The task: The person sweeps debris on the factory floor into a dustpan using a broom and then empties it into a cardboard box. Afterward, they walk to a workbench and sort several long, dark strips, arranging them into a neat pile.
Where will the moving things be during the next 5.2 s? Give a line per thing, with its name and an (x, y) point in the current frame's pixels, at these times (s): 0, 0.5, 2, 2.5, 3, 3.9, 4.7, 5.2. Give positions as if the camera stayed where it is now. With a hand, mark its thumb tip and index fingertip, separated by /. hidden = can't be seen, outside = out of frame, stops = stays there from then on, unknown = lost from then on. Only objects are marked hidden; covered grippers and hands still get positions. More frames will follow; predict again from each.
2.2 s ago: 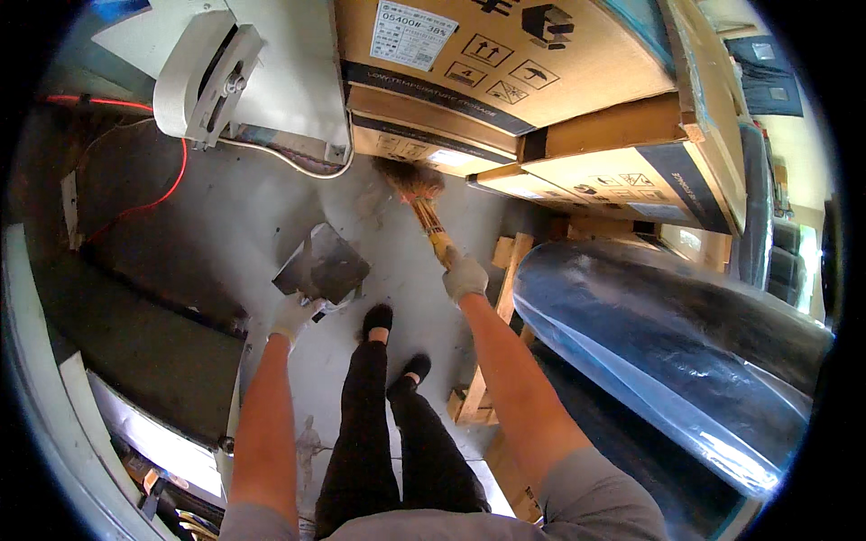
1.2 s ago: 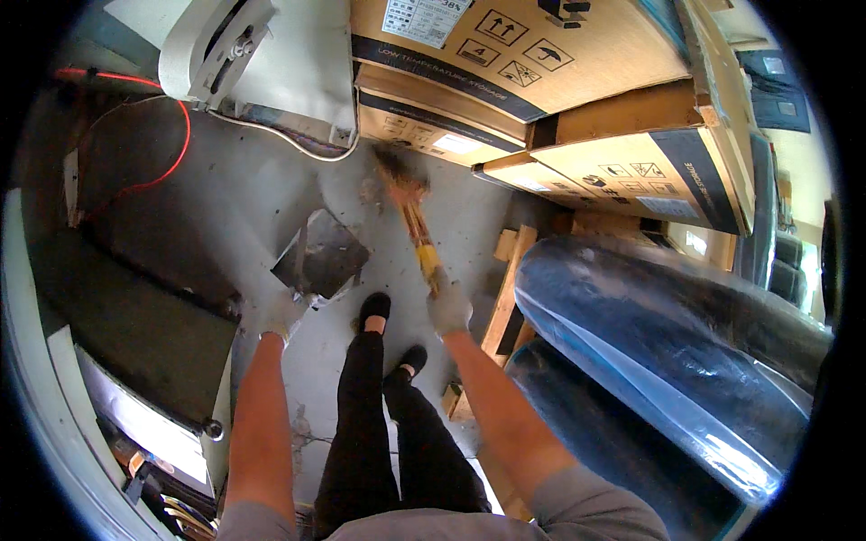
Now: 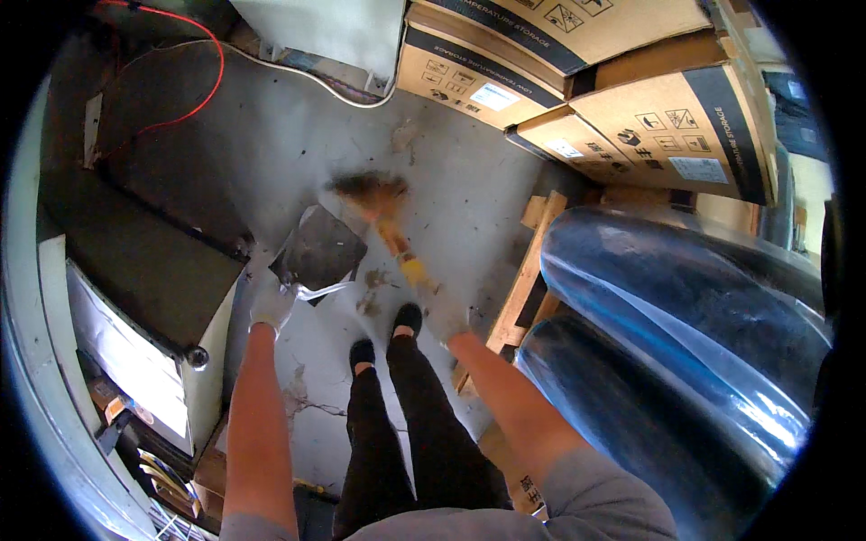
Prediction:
straw hand broom: (392, 234) (454, 206) (356, 319) (421, 335) (368, 335) (284, 377) (426, 497) (387, 498)
metal dustpan: (318, 253) (307, 280) (307, 336) (327, 361) (294, 364) (272, 386) outside outside
left hand: (295, 294)/(274, 268) (287, 329)/(277, 326) (281, 376)/(274, 373) (296, 396)/(281, 391) (270, 410)/(262, 401) (253, 420)/(255, 419) outside outside
right hand: (431, 307)/(427, 289) (465, 287)/(479, 274) (388, 424)/(391, 412) (394, 411)/(415, 396) (383, 434)/(388, 419) (322, 443)/(331, 441) (422, 536)/(422, 532) (386, 534)/(385, 530)

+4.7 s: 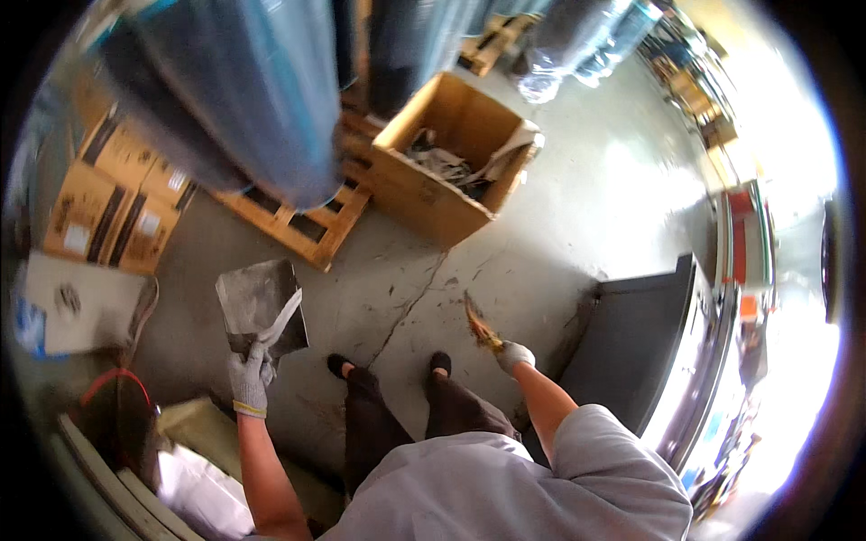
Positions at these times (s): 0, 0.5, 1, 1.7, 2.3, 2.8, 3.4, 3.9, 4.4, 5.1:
straw hand broom: (482, 329) (506, 373) (501, 391) (496, 323) (318, 260) (178, 199) (182, 201) (184, 209) (179, 196) (179, 196)
metal dustpan: (261, 308) (438, 115) (450, 129) (317, 207) (189, 315) (157, 263) (194, 227) (178, 221) (202, 222) (202, 222)
left hand: (257, 339)/(262, 357) (495, 253)/(472, 241) (463, 276)/(455, 275) (406, 262)/(382, 260) (182, 313)/(180, 316) (137, 257)/(140, 259) (186, 213)/(188, 213) (170, 202)/(162, 197) (173, 205)/(166, 208) (198, 280)/(195, 281)
right hand: (498, 352)/(500, 350) (530, 394)/(531, 392) (526, 420)/(527, 418) (526, 347)/(526, 343) (327, 273)/(320, 257) (166, 177)/(162, 193) (156, 175)/(149, 186) (154, 182)/(150, 193) (312, 263)/(314, 276) (376, 353)/(376, 359)

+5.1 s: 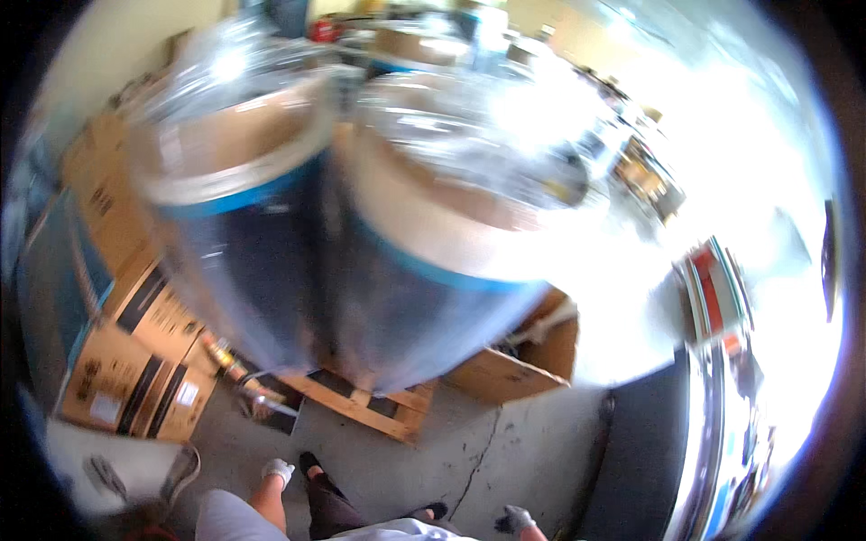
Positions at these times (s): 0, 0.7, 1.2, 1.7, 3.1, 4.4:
left hand: (292, 469)/(284, 468) (456, 435)/(441, 430) (620, 368)/(615, 366) (587, 324)/(581, 324) (650, 244)/(646, 244) (684, 219)/(681, 218)
right hand: (505, 506)/(501, 510) (591, 507)/(585, 508) (619, 513)/(612, 517) (682, 377)/(682, 383) (684, 282)/(683, 285) (702, 246)/(702, 248)

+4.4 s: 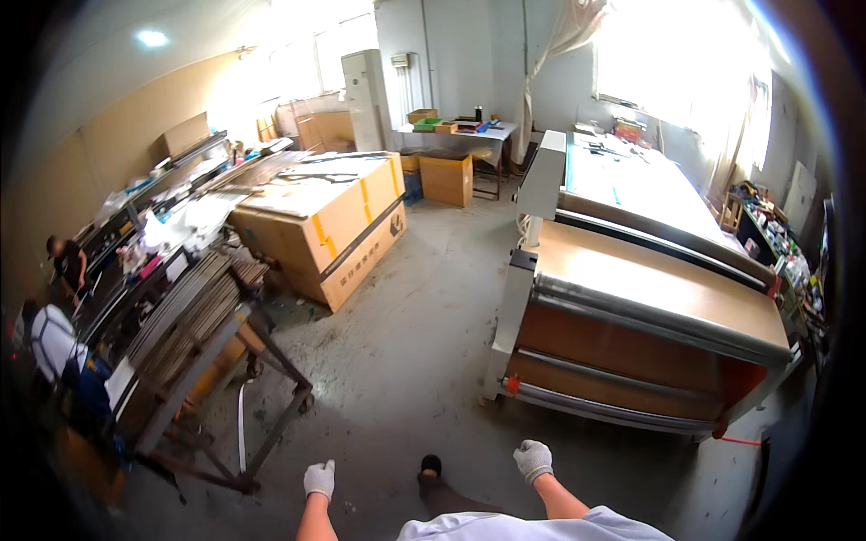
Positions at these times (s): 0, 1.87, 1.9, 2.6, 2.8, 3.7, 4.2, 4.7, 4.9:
left hand: (333, 466)/(328, 475) (454, 209)/(451, 207) (456, 207)/(454, 205) (565, 173)/(568, 171) (571, 177)/(577, 175) (571, 182)/(579, 183) (573, 179)/(578, 181) (575, 173)/(578, 174) (579, 172)/(581, 172)
right hand: (513, 450)/(517, 451) (530, 187)/(531, 192) (531, 187)/(533, 191) (567, 197)/(571, 199) (561, 197)/(571, 199) (561, 195)/(559, 198) (563, 185)/(566, 187) (562, 190)/(569, 191) (550, 197)/(557, 198)

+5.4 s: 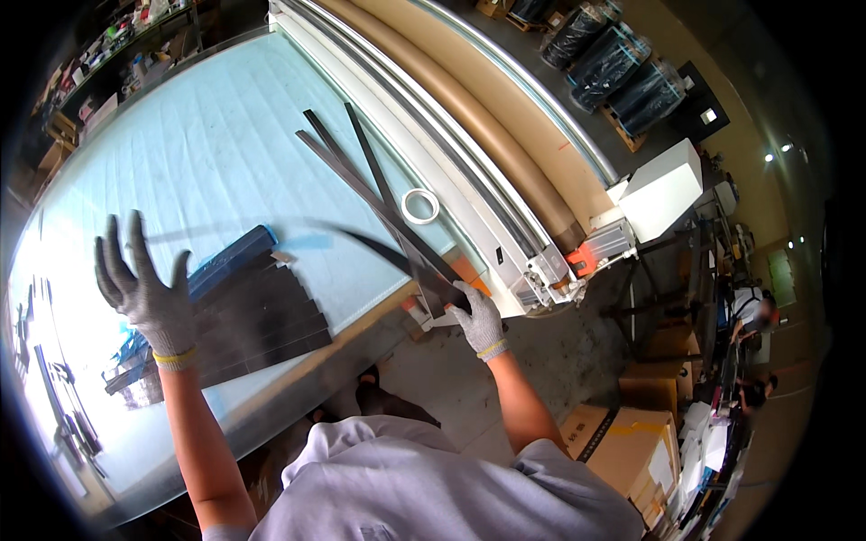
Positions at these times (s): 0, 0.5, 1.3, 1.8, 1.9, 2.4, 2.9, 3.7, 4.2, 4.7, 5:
long dark strips: (359, 239) (383, 187) (386, 200) stops
long dark strips: (233, 368) (233, 368) (226, 370) (234, 398) (241, 400) (235, 392) (223, 404) (282, 399) (378, 202) stops
long dark strips: (227, 341) (227, 341) (227, 341) (227, 341) (227, 341) (227, 341) (227, 341) (227, 341) (227, 341) (222, 368) (231, 389)
left hand: (173, 258)/(141, 219) (262, 375)/(245, 343) (257, 392)/(240, 365) (265, 415)/(251, 388) (268, 418)/(254, 390) (261, 404)/(246, 379) (274, 408)/(261, 387) (207, 389)/(221, 392) (259, 343)/(249, 323) (259, 387)/(239, 356) (265, 405)/(250, 378)
right hand: (450, 307)/(457, 282) (419, 282)/(436, 268) (372, 330)/(377, 316) (366, 381)/(371, 383) (360, 386)/(361, 390) (352, 375)/(355, 372) (335, 385)/(316, 368) (417, 373)/(408, 359) (452, 281)/(460, 261) (373, 330)/(373, 312) (343, 388)/(332, 359)

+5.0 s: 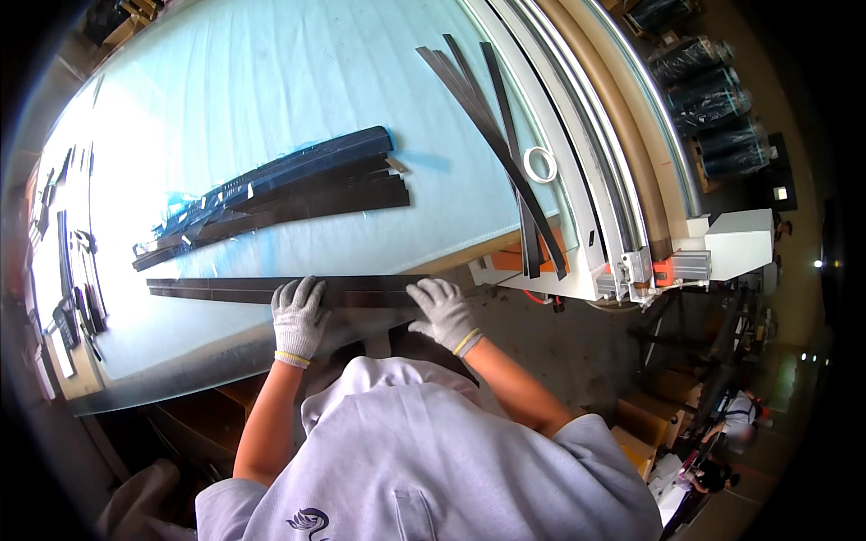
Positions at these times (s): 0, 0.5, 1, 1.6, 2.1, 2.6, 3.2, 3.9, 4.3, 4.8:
long dark strips: (291, 289) (287, 286) (283, 304) (335, 282) (417, 189) (509, 141) hidden hidden hidden hidden
left hand: (326, 315)/(322, 282) (313, 305)/(308, 276) (292, 309)/(307, 302) (289, 257)/(300, 249) (382, 76)/(392, 69) (374, 254)/(375, 246) (214, 350)/(187, 348) (185, 355)/(162, 355) (183, 350)/(160, 353) (199, 332)/(170, 326)
right hand: (416, 317)/(417, 285) (413, 312)/(409, 284) (440, 324)/(417, 301) (452, 339)/(459, 309) (504, 322)/(506, 303) (527, 235)/(531, 222) (423, 252)/(433, 233) (382, 261)/(389, 241) (383, 257)/(389, 238) (372, 266)/(380, 246)

